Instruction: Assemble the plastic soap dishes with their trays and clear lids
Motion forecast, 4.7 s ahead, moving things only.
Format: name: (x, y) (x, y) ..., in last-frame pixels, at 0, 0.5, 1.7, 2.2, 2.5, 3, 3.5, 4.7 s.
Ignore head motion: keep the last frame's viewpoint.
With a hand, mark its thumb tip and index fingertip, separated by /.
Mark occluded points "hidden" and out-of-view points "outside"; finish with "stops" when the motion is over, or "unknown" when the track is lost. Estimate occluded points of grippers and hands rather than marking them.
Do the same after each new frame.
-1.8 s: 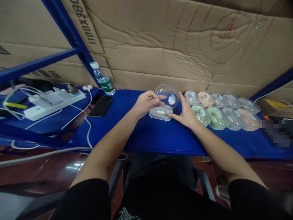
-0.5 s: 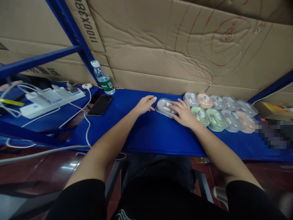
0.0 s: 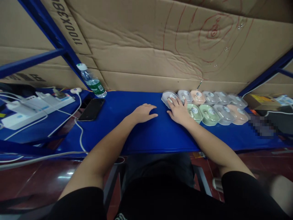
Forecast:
clear plastic lid: (169, 98) (171, 98) (170, 96) (160, 107) (160, 106) (129, 89) (124, 97) (114, 97)
gray slotted soap dish: (169, 100) (171, 100) (171, 98) (160, 109) stops
left hand: (157, 115)/(156, 108) (158, 119)/(157, 111) (158, 120)/(157, 112) (156, 119)/(156, 100) (156, 113)/(156, 101) (122, 95)/(120, 89) (131, 99)/(125, 97) (159, 119)/(158, 100)
right hand: (167, 111)/(166, 100) (159, 115)/(158, 105) (161, 113)/(160, 103) (160, 118)/(160, 105) (163, 113)/(163, 102) (159, 122)/(157, 109) (162, 121)/(160, 108) (160, 122)/(161, 98)

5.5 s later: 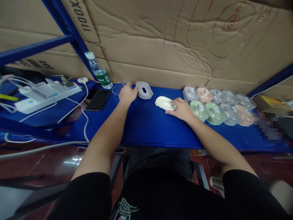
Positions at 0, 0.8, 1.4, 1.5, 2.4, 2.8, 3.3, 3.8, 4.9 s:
gray slotted soap dish: (144, 90) (140, 88) (136, 90) (136, 89) (140, 90) stops
cream plastic tray: (165, 103) (155, 91) stops
clear plastic lid: (199, 109) (199, 109) (199, 109) (199, 109) (199, 107) (187, 110) (167, 104) (164, 102) (124, 84)
green slotted soap dish: (199, 111) (199, 111) (199, 111) (199, 111) (199, 109) (186, 114) (167, 106) (164, 104) (161, 109)
left hand: (138, 87)/(134, 87) (142, 95)/(138, 91) (136, 93)/(133, 89) (134, 93)/(131, 88) (140, 90)/(136, 90) (148, 94)/(144, 89) (160, 106)/(160, 94) (162, 113)/(165, 97) (118, 83)/(120, 85)
right hand: (165, 112)/(169, 102) (166, 111)/(163, 102) (164, 113)/(162, 104) (163, 113)/(162, 101) (169, 102)/(170, 93) (173, 107)/(173, 97) (166, 111)/(166, 98) (164, 110)/(163, 97) (161, 113)/(159, 103)

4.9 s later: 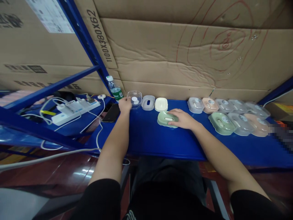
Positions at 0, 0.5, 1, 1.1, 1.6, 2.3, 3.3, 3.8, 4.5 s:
green slotted soap dish: (167, 119) (167, 118) (167, 119) (167, 119) (166, 118) (168, 115) (171, 109) (177, 105) (150, 98)
left hand: (129, 97)/(130, 99) (129, 100)/(129, 101) (129, 100)/(130, 102) (129, 100)/(130, 102) (132, 93)/(131, 92) (164, 124)/(168, 109) (165, 114)/(165, 104) (167, 115)/(167, 111) (151, 106)/(148, 106)
right hand: (167, 124)/(166, 114) (169, 131)/(165, 113) (169, 129)/(166, 112) (169, 129)/(166, 112) (169, 129)/(165, 112) (169, 125)/(166, 109) (174, 110)/(175, 102) (190, 95)/(186, 103) (168, 124)/(166, 115)

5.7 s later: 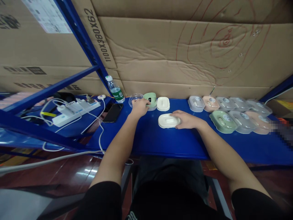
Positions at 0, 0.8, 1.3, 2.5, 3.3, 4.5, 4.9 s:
cream plastic tray: (169, 121) (170, 101) (163, 104) stops
clear plastic lid: (196, 103) (196, 103) (196, 103) (196, 103) (196, 103) (187, 105) (181, 111)
gray slotted soap dish: (196, 105) (196, 105) (196, 105) (196, 105) (196, 105) (187, 107) (181, 112)
left hand: (148, 107)/(150, 105) (145, 106)/(148, 104) (145, 106)/(148, 104) (149, 107)/(151, 104) (148, 108)/(150, 104) (155, 105)/(153, 102) (159, 108)/(158, 103)
right hand: (176, 128)/(168, 116) (169, 106)/(174, 102) (168, 112)/(167, 108) (165, 110)/(164, 105) (165, 111)/(165, 105) (182, 109)/(187, 103) (182, 118)/(180, 105)

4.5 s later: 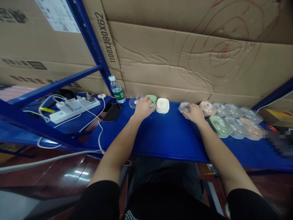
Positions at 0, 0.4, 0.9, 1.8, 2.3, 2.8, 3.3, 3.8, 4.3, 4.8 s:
clear plastic lid: (185, 109) (180, 114) (179, 108) (131, 96) (136, 101) (136, 100) (135, 101) (139, 100) (135, 100) (135, 100)
gray slotted soap dish: (185, 111) (180, 116) (179, 119) (179, 119) (179, 119) (179, 119) (177, 117) (175, 117) (173, 118) (172, 116)
cream plastic tray: hidden hidden (179, 120) (179, 120) (178, 121) (178, 121) (178, 119) (176, 119) (174, 121) (174, 125)
left hand: (155, 107)/(153, 104) (159, 110)/(158, 106) (169, 114)/(174, 105) (123, 97)/(123, 95) (130, 100)/(129, 99) (128, 102)/(131, 103) (128, 100)/(129, 102) (140, 95)/(136, 92) (169, 125)/(170, 109) (169, 122)/(169, 111)
right hand: (181, 112)/(185, 107) (180, 121)/(179, 108) (180, 113)/(177, 107) (182, 106)/(182, 102) (176, 116)/(176, 110) (174, 119)/(174, 112) (176, 128)/(174, 113) (174, 126)/(172, 112) (173, 128)/(168, 113) (173, 122)/(170, 110)

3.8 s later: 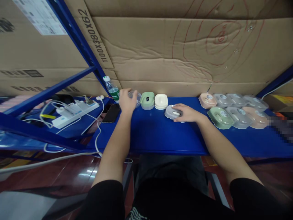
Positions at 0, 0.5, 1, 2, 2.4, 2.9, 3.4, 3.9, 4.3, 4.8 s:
gray slotted soap dish: (174, 112) (171, 114) (171, 111) (151, 85) (148, 94) stops
cream plastic tray: (175, 114) (173, 116) (173, 120) (173, 120) (173, 119) (170, 106) (163, 102) (162, 102) stops
left hand: (136, 93)/(132, 90) (169, 121)/(168, 104) (168, 118)/(167, 106) (154, 99)/(148, 97) (150, 100)/(143, 98) (149, 102)/(145, 101) (149, 103)/(149, 101) stops
right hand: (174, 122)/(171, 108) (172, 123)/(167, 109) (172, 117)/(168, 105) (178, 103)/(180, 102) (179, 116)/(179, 115) (179, 107)/(179, 109) (173, 104)/(172, 105) (166, 111)/(168, 104) (166, 112)/(164, 108) (166, 113)/(164, 107)

